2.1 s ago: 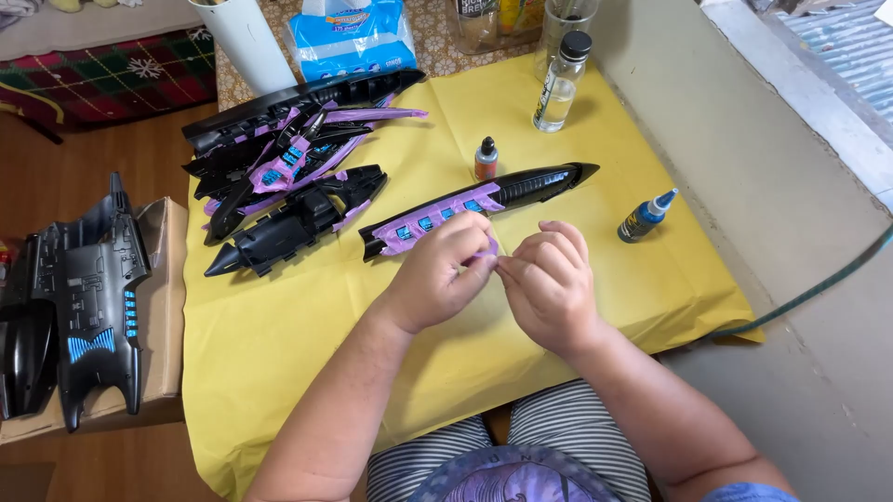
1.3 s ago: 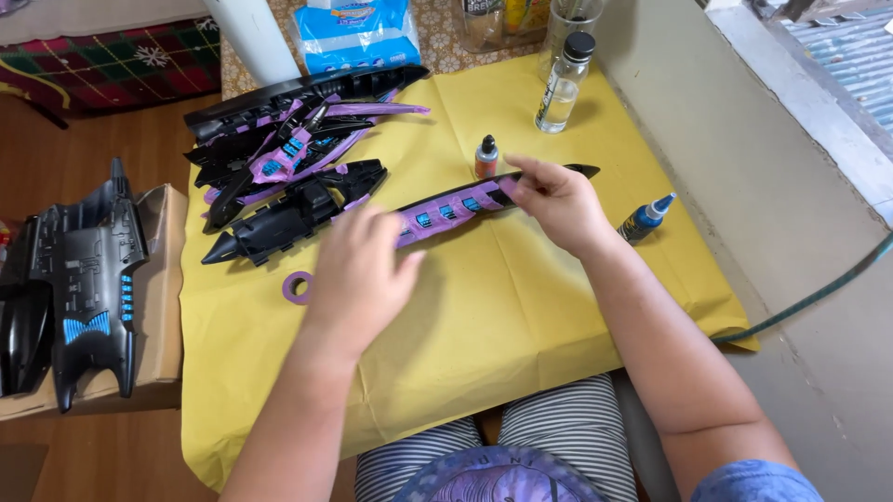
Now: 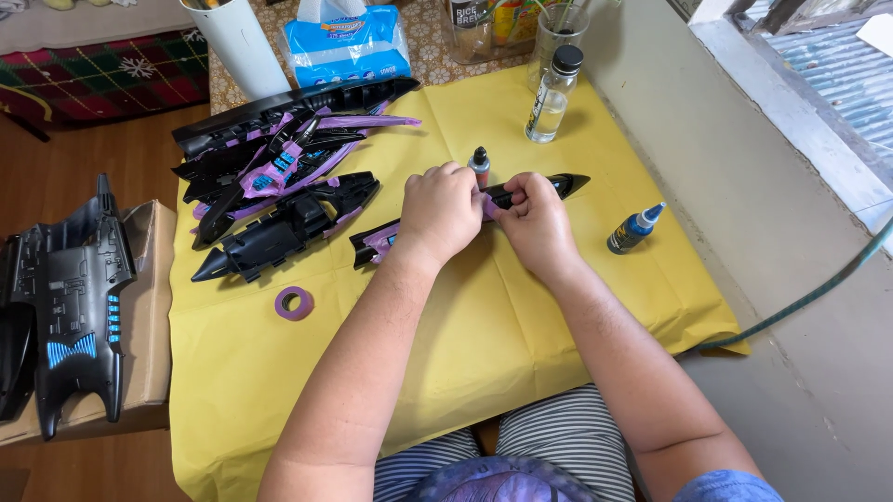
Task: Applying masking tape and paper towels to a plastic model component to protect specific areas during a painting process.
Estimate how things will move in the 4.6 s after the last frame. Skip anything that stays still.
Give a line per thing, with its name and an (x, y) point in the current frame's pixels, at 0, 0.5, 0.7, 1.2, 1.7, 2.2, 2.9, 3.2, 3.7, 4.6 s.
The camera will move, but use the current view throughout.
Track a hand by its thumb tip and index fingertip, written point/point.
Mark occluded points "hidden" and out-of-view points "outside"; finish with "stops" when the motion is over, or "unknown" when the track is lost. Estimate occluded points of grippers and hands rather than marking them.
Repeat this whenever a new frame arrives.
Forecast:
purple masking tape roll: (293, 303) (293, 303) (293, 303) (293, 303) (293, 303) (293, 303) (300, 308) (294, 303) (410, 304) (314, 311)
left hand: (477, 194)/(472, 199) (477, 195)/(472, 198) (479, 195)/(472, 198) (481, 191)/(475, 192) (462, 201)/(474, 198) (457, 241)/(453, 203) (311, 314)/(302, 303) (299, 323)/(290, 313) (422, 320)/(412, 311) (326, 321)/(310, 321)
right hand: (500, 215)/(509, 190) (497, 216)/(507, 196) (496, 218)/(507, 199) (496, 224)/(507, 202) (503, 210)/(510, 197) (500, 224)/(501, 191) (524, 251)/(524, 227) (483, 294)/(480, 273) (427, 317)/(421, 289) (428, 324)/(426, 305)

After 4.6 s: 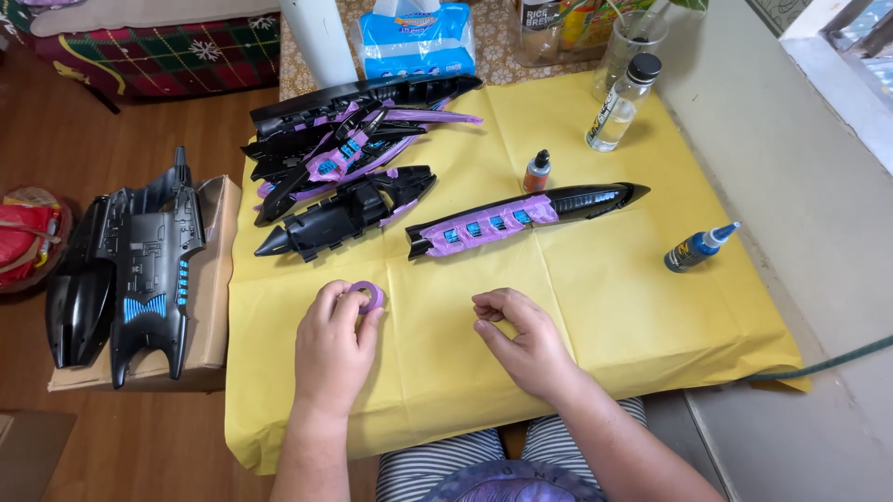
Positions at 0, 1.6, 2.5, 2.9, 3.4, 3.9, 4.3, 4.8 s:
long black model part with four blue vents: (525, 216) (525, 216) (525, 216) (506, 215) (494, 230) (423, 263) stops
white paper towel: hidden hidden (567, 429) (573, 254) (570, 240) (581, 233) (579, 223) (582, 212)
right hand: (476, 322)/(475, 303) (485, 319)/(481, 303) (617, 417)/(548, 357) (613, 252)/(642, 203) (613, 232)/(644, 183) (603, 223)/(625, 168) (597, 215)/(623, 157) (551, 252)/(562, 203)

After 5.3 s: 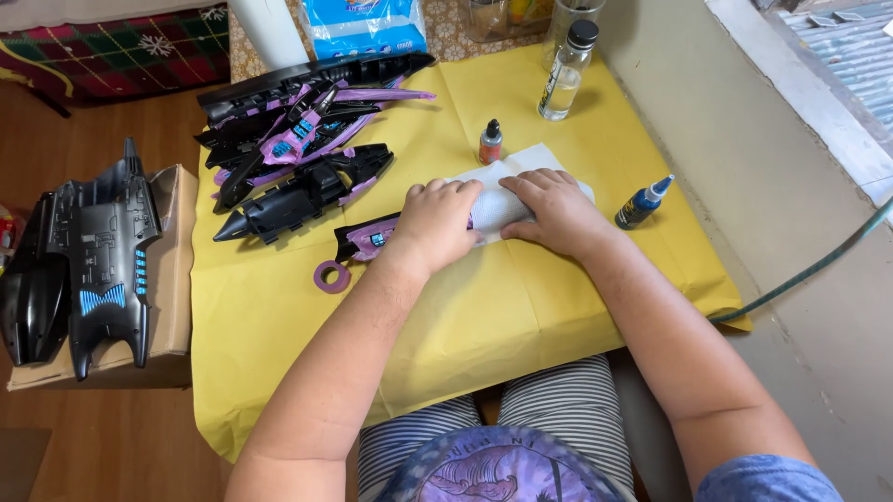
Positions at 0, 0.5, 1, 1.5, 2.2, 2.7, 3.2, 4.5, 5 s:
purple masking tape roll: (332, 276) (332, 276) (332, 276) (332, 276) (332, 276) (332, 276) (333, 277) (397, 305) (350, 304)
white paper towel: (516, 192) (513, 202) (508, 211) (506, 218) (514, 213) (513, 217) (502, 218) stops
left hand: (480, 234)/(479, 190) (461, 205)/(470, 199) (463, 229)/(480, 197) (501, 245)/(486, 213) (493, 247)/(482, 201) (451, 245)/(437, 191) (337, 305)/(330, 288) (414, 312)/(398, 323) (378, 310)/(346, 302)
right hand: (500, 237)/(506, 181) (514, 238)/(510, 186) (524, 241)/(512, 193) (520, 250)/(512, 195) (517, 240)/(519, 192) (509, 262)/(507, 186) (435, 279)/(429, 263) (421, 313)/(425, 314) (529, 246)/(530, 237)

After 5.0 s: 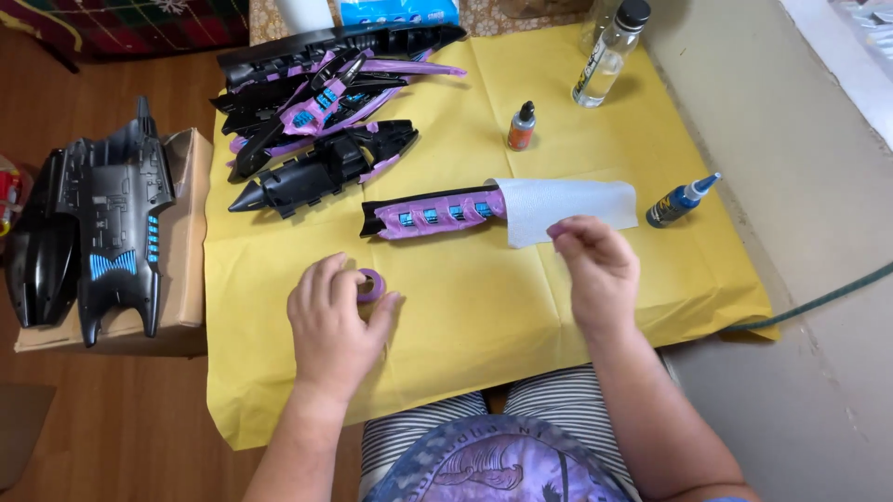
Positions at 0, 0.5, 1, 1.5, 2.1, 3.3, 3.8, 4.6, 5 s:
long black model part with four blue vents: (493, 206) (493, 209) (495, 208) (491, 207) (492, 210) (506, 200) (508, 201) (511, 201) (518, 214)
white paper towel: (564, 208) (564, 208) (564, 208) (564, 208) (564, 208) (568, 199) (579, 197) (559, 187) (585, 166)
piece of purple tape: (560, 231) (557, 189) (511, 199) (503, 204) (500, 207) (524, 198) stops
left hand: (395, 294)/(363, 284) (519, 219)/(503, 175) (509, 222)/(493, 194) (502, 216)/(492, 197) (501, 212)/(491, 202) (494, 203)/(493, 196) (543, 231)/(524, 187) (529, 222)/(515, 193) (553, 207)/(527, 190)
right hand: (556, 236)/(559, 227) (566, 186)/(570, 179) (516, 198)/(520, 178) (507, 202)/(521, 176) (505, 201)/(510, 195) (544, 211)/(532, 170) (518, 212)/(533, 170) (547, 217)/(558, 163) (565, 214)/(564, 160)

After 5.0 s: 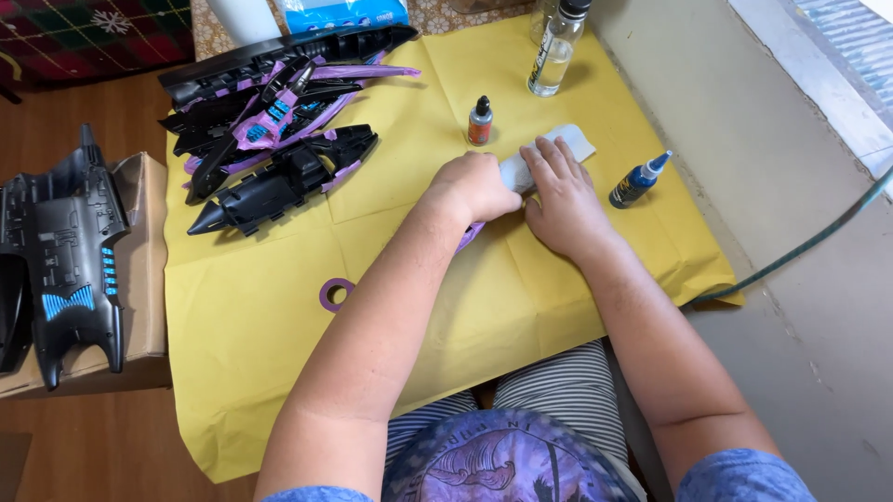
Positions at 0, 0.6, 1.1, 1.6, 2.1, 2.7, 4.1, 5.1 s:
purple masking tape roll: (338, 294) (338, 294) (341, 298) (405, 331) (445, 339) (451, 319) (444, 315) (286, 290)
left hand: (518, 199)/(492, 184) (449, 171)/(428, 165) (334, 310)/(329, 298) (412, 345)/(403, 336) (461, 355)/(449, 346) (466, 333)/(454, 326) (465, 323)/(434, 342) (314, 286)/(284, 271)
right hand: (531, 205)/(526, 152) (556, 192)/(541, 149) (549, 272)/(540, 261) (471, 331)/(466, 308) (469, 346)/(470, 329) (492, 336)/(489, 345) (466, 325)/(468, 319) (558, 297)/(560, 288)

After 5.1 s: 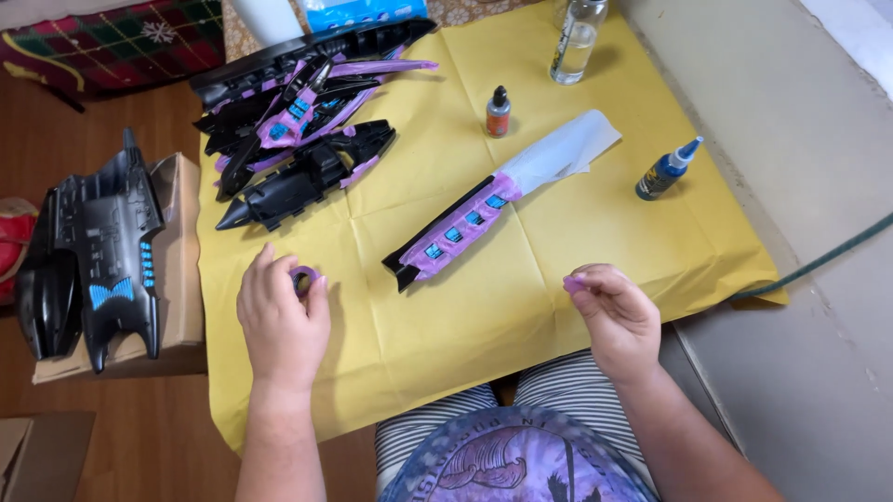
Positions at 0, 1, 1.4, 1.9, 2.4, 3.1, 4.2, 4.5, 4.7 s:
long black model part with four blue vents: (497, 197) (504, 189) (486, 219) (465, 261) (482, 271) (500, 292) (490, 299) stops
white paper towel: (561, 152) (568, 141) (520, 112) (484, 159) (501, 169) (529, 184) (500, 200) (507, 199) (496, 199)
piece of purple tape: (575, 284) (625, 286) (603, 267) (581, 218) (568, 179) (581, 195) (574, 179) (580, 178) (587, 194)
left hand: (330, 279)/(301, 263) (533, 185)/(506, 170) (479, 178)/(486, 190) (457, 226)/(473, 227) (472, 248)/(486, 231) (489, 251)/(505, 264) (482, 271)/(502, 272) (484, 275)/(504, 279) (474, 275)/(503, 269)
right hand: (575, 292)/(577, 283) (631, 282)/(636, 276) (610, 267)/(617, 256) (569, 262)/(602, 207) (499, 246)/(591, 181) (499, 251)/(601, 196) (507, 256)/(604, 186) (507, 246)/(611, 186) (516, 257)/(614, 197)

